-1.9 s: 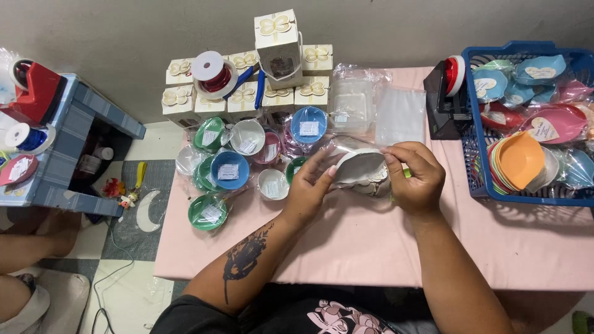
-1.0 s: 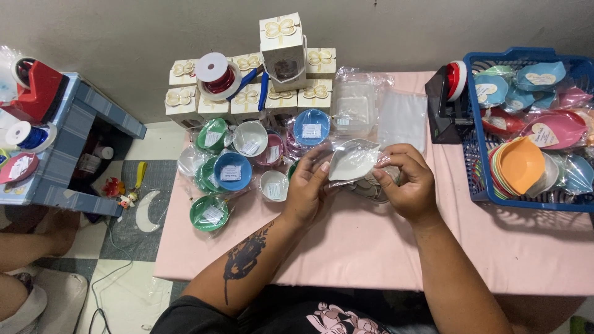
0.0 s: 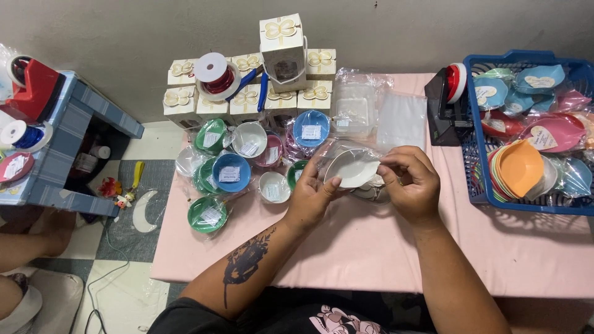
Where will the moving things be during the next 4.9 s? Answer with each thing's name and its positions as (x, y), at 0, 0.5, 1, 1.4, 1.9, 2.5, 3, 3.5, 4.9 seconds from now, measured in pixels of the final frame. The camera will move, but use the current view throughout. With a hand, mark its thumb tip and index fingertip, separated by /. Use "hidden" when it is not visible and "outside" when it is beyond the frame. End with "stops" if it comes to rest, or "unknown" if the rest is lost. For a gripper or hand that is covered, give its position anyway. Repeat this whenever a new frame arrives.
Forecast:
white leaf-shaped dish: (353, 168) (358, 184) (358, 190) (343, 174) (345, 175) (345, 178) (351, 193) (354, 200) (352, 201)
clear plastic bag: (351, 165) (359, 181) (358, 187) (347, 174) (347, 173) (348, 176) (352, 189) (356, 194) (353, 198)
heart-shaped paper tag: hidden hidden hidden hidden hidden hidden (408, 148) (392, 167) (358, 193)
left hand: (340, 178)/(328, 145) (338, 177)/(343, 154) (346, 182)/(349, 161) (325, 167)/(327, 149) (327, 166)/(329, 149) (327, 167)/(330, 151) (337, 177)/(342, 163) (338, 181)/(345, 166) (345, 182)/(354, 171)
right hand: (381, 165)/(384, 162) (393, 160)/(392, 163) (391, 161)/(391, 158) (380, 163)/(379, 154) (369, 182)/(373, 172) (389, 162)/(384, 160) (417, 154)/(419, 153) (402, 159)/(412, 151) (377, 182)/(375, 176)

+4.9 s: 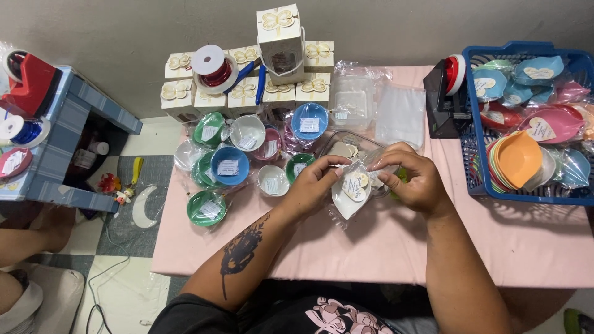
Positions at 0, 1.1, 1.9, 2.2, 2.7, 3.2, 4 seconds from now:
white leaf-shaped dish: (350, 194) (349, 190) (347, 176) (346, 175) (344, 178) (334, 175) (340, 176)
clear plastic bag: (352, 190) (351, 183) (353, 173) (353, 173) (352, 174) (341, 173) (351, 174)
heart-shaped paper tag: (356, 186) (351, 192) (348, 184) (346, 182) (342, 184) (331, 183) hidden
left hand: (343, 174)/(352, 163) (350, 176)/(352, 166) (353, 191)/(342, 151) (346, 188)/(341, 147) (355, 190)/(347, 151) (349, 182)/(337, 151) (346, 186)/(345, 153)
right hand: (375, 175)/(373, 168) (367, 175)/(369, 166) (374, 162)/(368, 160) (373, 166)/(370, 163) (369, 168)/(363, 168) (377, 177)/(376, 163) (376, 176)/(368, 173)

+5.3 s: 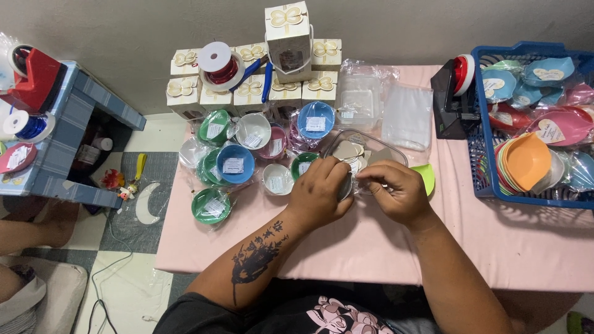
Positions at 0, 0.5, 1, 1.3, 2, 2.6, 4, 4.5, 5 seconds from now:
left hand: (350, 192)/(346, 173) (350, 190)/(344, 173) (353, 192)/(350, 171) (356, 189)/(347, 170) (353, 191)/(346, 172) (352, 198)/(349, 175) (359, 205)/(358, 176) (360, 190)/(357, 167) (351, 184)/(351, 168)
right hand: (365, 176)/(358, 175) (358, 189)/(352, 181) (366, 183)/(359, 183) (352, 188)/(359, 181) (357, 179)/(355, 173) (358, 193)/(353, 175) (360, 195)/(360, 194) (359, 183)/(361, 184) (360, 176)/(356, 177)

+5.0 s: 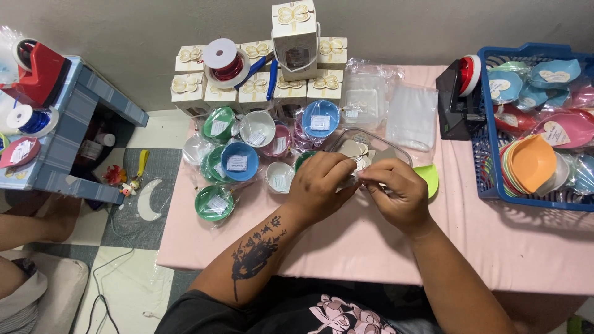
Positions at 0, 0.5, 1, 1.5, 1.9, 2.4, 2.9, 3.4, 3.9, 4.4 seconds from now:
white leaf-shaped dish: (348, 185) (349, 184) (349, 184) (350, 181) (348, 194) (348, 197) (349, 185) (352, 182) (347, 181) (354, 170)
left hand: (355, 182)/(355, 167) (354, 179)/(357, 164) (356, 187)/(360, 165) (364, 185)/(361, 163) (354, 178)/(359, 177) (359, 186)/(366, 185) (360, 192)/(355, 171) (359, 184)/(362, 166) (355, 178)/(355, 170) (362, 187)/(358, 180)

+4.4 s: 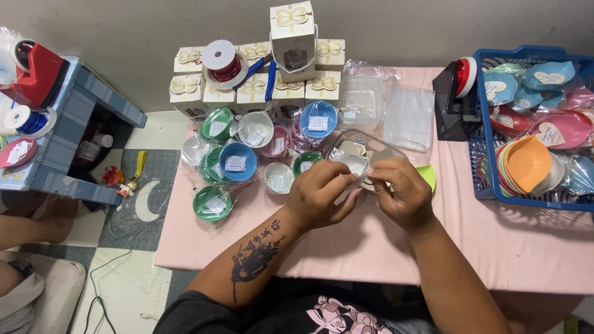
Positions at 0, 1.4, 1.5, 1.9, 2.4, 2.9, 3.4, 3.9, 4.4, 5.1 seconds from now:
white leaf-shaped dish: (352, 170) hidden hidden (346, 194) (350, 187) (348, 186) (339, 216) (338, 212) (340, 200) (347, 210)
clear plastic bag: (355, 171) (351, 187) (352, 187) (351, 191) (353, 186) (353, 184) (342, 213) (339, 211) (343, 199) (347, 207)
left hand: (360, 187)/(355, 180) (357, 190)/(350, 179) (359, 188)/(351, 182) (364, 197)/(361, 186) (360, 198)/(363, 171) (357, 183)/(362, 170) (355, 194)/(365, 184) (360, 192)/(359, 183) (355, 194)/(357, 186) (361, 189)/(360, 189)
right hand: (368, 171)/(369, 174) (358, 183)/(357, 183) (360, 183)/(359, 182) (371, 176)/(367, 178) (369, 180)/(367, 180) (372, 170)/(370, 172) (363, 187)/(360, 193) (362, 183)/(360, 186) (359, 185)/(359, 182) (375, 165)/(373, 160)

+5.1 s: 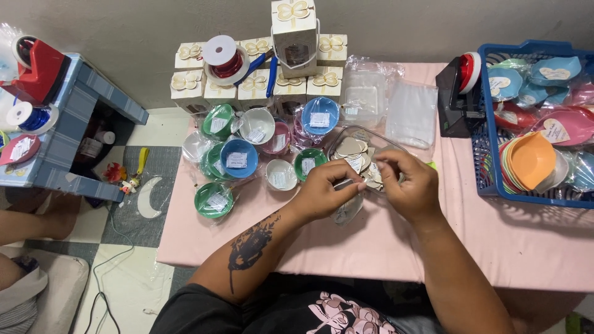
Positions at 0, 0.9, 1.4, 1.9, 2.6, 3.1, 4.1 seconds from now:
white leaf-shaped dish: (348, 207) (346, 212) (344, 211) (347, 210) (344, 209) (343, 196) (351, 194)
heart-shaped paper tag: hidden (347, 210) (344, 210) (346, 209) (343, 208) (342, 196) hidden
small twist tie: hidden hidden hidden hidden (416, 174) (357, 171) (364, 170)
left hand: (363, 186)/(362, 186) (363, 193)/(360, 192) (363, 190)/(359, 189) (363, 190)/(360, 189) (360, 188)/(359, 187) (349, 169)/(349, 167) (359, 176)/(362, 170)
right hand: (377, 162)/(374, 157) outside (450, 174)/(446, 170) (414, 178)/(415, 177) (415, 177)/(417, 173) (364, 172)/(362, 167) (364, 178)/(363, 161)

